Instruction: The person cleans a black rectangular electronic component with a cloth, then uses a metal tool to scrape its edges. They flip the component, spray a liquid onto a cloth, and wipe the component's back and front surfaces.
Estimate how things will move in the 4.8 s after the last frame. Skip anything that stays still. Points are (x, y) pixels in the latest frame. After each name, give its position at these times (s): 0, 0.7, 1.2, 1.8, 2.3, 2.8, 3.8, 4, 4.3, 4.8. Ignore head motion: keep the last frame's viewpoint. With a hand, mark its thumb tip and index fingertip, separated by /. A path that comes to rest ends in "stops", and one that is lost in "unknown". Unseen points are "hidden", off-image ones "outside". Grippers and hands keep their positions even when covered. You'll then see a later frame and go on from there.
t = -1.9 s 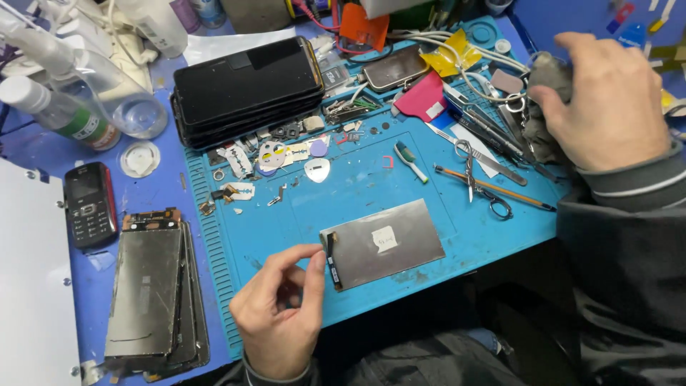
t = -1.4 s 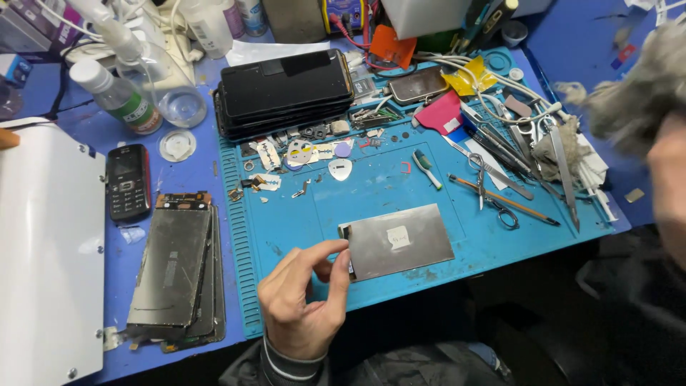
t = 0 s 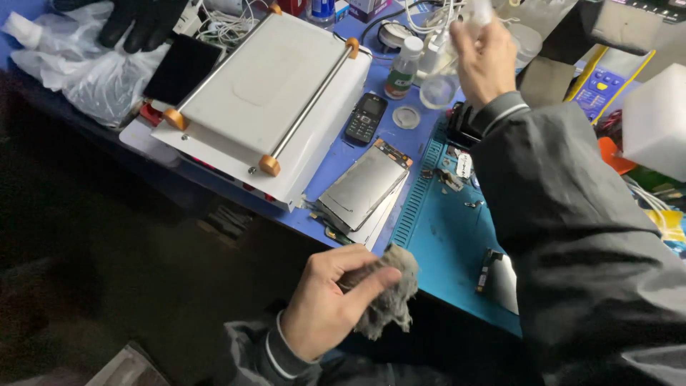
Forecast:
frayed grey cleaning cloth: (388, 289) (392, 254) (398, 256) (402, 301) (423, 304) (574, 336) (585, 297) (569, 287) (558, 283) (556, 278)
clear spray bottle with white nozzle: (479, 27) (456, 320) (460, 316) (486, 39) (513, 54) hidden hidden hidden hidden hidden
left hand: (399, 278)/(378, 294) (377, 227)/(362, 261) (385, 230)/(367, 265) (399, 275)/(404, 279) (411, 284)/(418, 286) (563, 307)/(572, 288) (543, 289)/(539, 257) (543, 294)/(530, 266) (536, 289)/(530, 268) (537, 288)/(530, 273)
right hand: (459, 23)/(462, 25) (461, 307)/(425, 286) (472, 289)/(438, 303) (470, 36)/outside (473, 74)/(529, 14) (564, 330)/(563, 322) (609, 314)/(591, 290) (593, 312)/(569, 285) (589, 311)/(561, 283) (576, 298)/(553, 278)

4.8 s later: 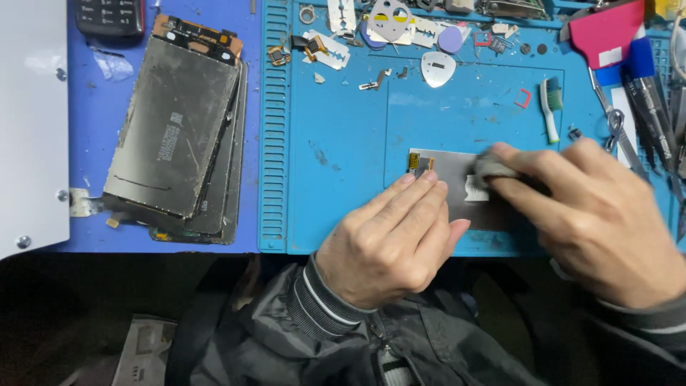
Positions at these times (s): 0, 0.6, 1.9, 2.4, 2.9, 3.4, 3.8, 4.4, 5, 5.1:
black phone display panel with silver back: (467, 190) (467, 190) (467, 190) (467, 190) (467, 190) (467, 190) (467, 190) (476, 198) (494, 215) (492, 214)
frayed grey cleaning cloth: (493, 168) (498, 172) (502, 218) (483, 229) (429, 218) (447, 168) (513, 269) (621, 206) (574, 196) (566, 206)
left hand: (456, 217)/(445, 198) (459, 219)/(447, 198) (454, 212)/(448, 202) (408, 207)/(435, 167) (397, 216)/(427, 182) (401, 216)/(425, 184) (406, 209)/(426, 186) (457, 232)/(450, 139) (466, 233)/(475, 200) (461, 237)/(470, 210)
right hand: (519, 195)/(489, 169) (525, 193)/(495, 170) (545, 240)/(521, 212) (511, 251)/(490, 229) (464, 231)/(448, 212) (449, 206)/(437, 193) (547, 312)/(510, 280) (606, 235)/(615, 207) (595, 214)/(573, 202) (590, 228)/(565, 216)

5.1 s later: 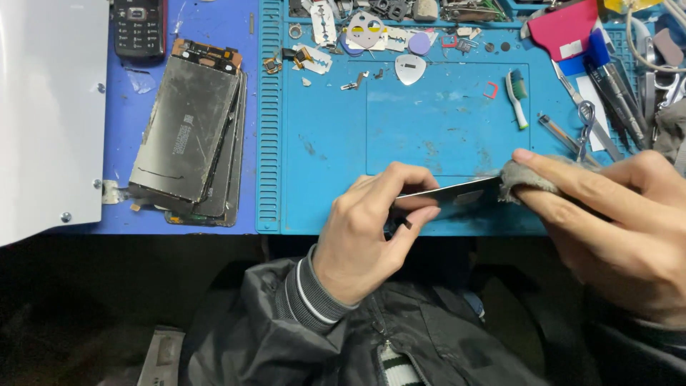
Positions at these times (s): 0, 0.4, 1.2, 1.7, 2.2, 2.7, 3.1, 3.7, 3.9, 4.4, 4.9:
black phone display panel with silver back: (461, 195) (472, 192) (506, 190) (460, 200) (526, 185) (488, 200) (489, 205) (565, 187) (531, 190) (540, 204) (536, 214)
frayed grey cleaning cloth: (523, 180) (460, 198) (442, 205) (524, 178) (471, 197) (599, 160) (568, 175) (631, 119) (593, 141) (572, 169) (561, 171)
left hand: (430, 215)/(429, 187) (415, 228)/(419, 200) (415, 232)/(420, 198) (432, 222)/(422, 208) (423, 231)/(428, 201) (443, 225)/(435, 211) (441, 226)/(440, 208) (567, 245)/(579, 112) (531, 185)/(559, 148) (561, 205)/(576, 156) (551, 226)/(570, 159)
right hand: (548, 199)/(521, 189) (467, 218)/(450, 206) (449, 225)/(431, 217) (538, 186)/(506, 181) (461, 217)/(452, 209) (625, 184)/(600, 158) (568, 205)/(571, 175) (645, 160)/(635, 129) (613, 175)/(590, 149) (558, 197)/(551, 180) (559, 203)/(553, 184)

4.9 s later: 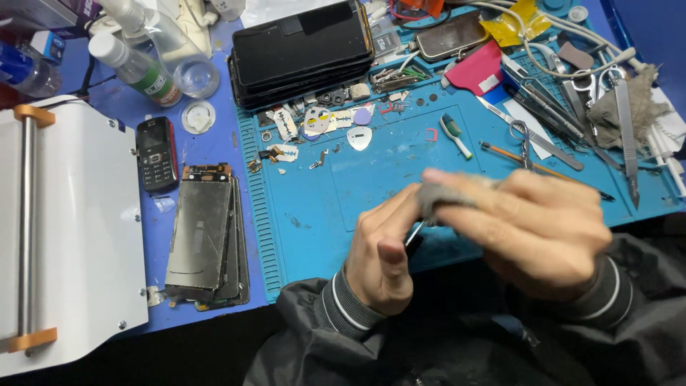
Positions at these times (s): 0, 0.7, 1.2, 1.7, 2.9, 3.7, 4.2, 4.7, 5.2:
black phone display panel with silver back: (415, 235) (440, 232) (368, 214) (419, 201) (416, 202) (422, 205) (406, 192) (468, 163) (397, 189)
frayed grey cleaning cloth: (439, 197) (483, 143) (436, 187) (482, 175) (451, 174) (357, 292) (475, 263) (531, 214) (470, 223)
left hand: (392, 241)/(452, 185) (393, 266)/(461, 189) (409, 204)/(391, 184) (392, 209)/(386, 189) (390, 217)/(389, 194) (398, 222)/(394, 205) (448, 256)/(461, 243) (412, 317)/(413, 303) (351, 165)/(429, 144)
right hand: (448, 221)/(437, 208) (493, 177)/(473, 157) (442, 219)/(438, 184) (490, 183)/(472, 166) (479, 204)/(436, 171) (365, 328)/(339, 308) (464, 225)/(451, 208) (521, 176)/(517, 163) (466, 189)/(455, 169)

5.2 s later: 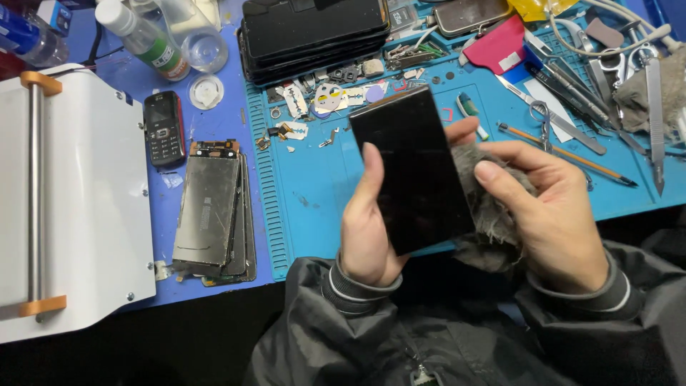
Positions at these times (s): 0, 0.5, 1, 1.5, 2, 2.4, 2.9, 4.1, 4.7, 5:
black phone display panel with silver back: (412, 172) (365, 155) (365, 162) (361, 165) (358, 162) (390, 207) (388, 207) (378, 216) (341, 161) (344, 166)
frayed grey cleaning cloth: (488, 209) (402, 203) (391, 195) (386, 202) (379, 187) (398, 138) (396, 136) (363, 141) (374, 190) (373, 175)
left hand: (365, 145)/(448, 124) (318, 159)/(380, 103) (325, 162)/(353, 105) (316, 162)/(334, 105) (324, 169)/(340, 110) (359, 172)/(391, 121) (361, 168)/(386, 111) (308, 161)/(331, 108) (294, 165)/(326, 100) (294, 165)/(323, 99)
right hand: (484, 174)/(473, 152) (405, 254)/(382, 219) (405, 256)/(365, 208) (399, 264)/(362, 222) (388, 239)/(354, 191) (393, 205)/(363, 155) (394, 203)/(359, 156) (372, 214)/(330, 165) (385, 234)/(352, 192) (377, 244)/(344, 202)

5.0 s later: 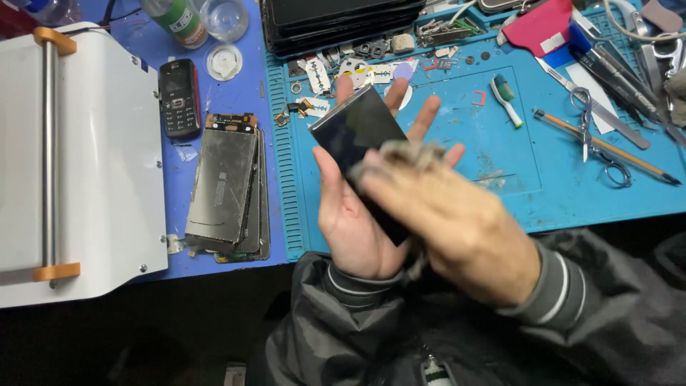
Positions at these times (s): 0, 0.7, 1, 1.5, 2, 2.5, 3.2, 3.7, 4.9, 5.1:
black phone display panel with silver back: (364, 150) (394, 182) (393, 197) (388, 179) (375, 163) (361, 160) (378, 179) (355, 149) (357, 151) (345, 165)
frayed grey cleaning cloth: (397, 161) (419, 101) (417, 122) (415, 141) (404, 145) (405, 161) (406, 123) (392, 166) (403, 205) (411, 172)
left hand: (312, 147)/(344, 78) (356, 164)/(397, 111) (362, 167)/(399, 110) (343, 154)/(384, 93) (337, 156)/(373, 93) (327, 161)/(370, 98) (334, 161)/(400, 115) (316, 156)/(362, 99) (293, 151)/(322, 82) (283, 159)/(319, 87)
right hand: (396, 234)/(364, 189) (413, 179)/(380, 123) (404, 194)/(369, 145) (412, 206)/(381, 159) (404, 196)/(374, 145) (410, 213)/(383, 156) (401, 188)/(374, 135) (397, 231)/(366, 176) (411, 269)/(381, 229) (418, 236)/(391, 195)

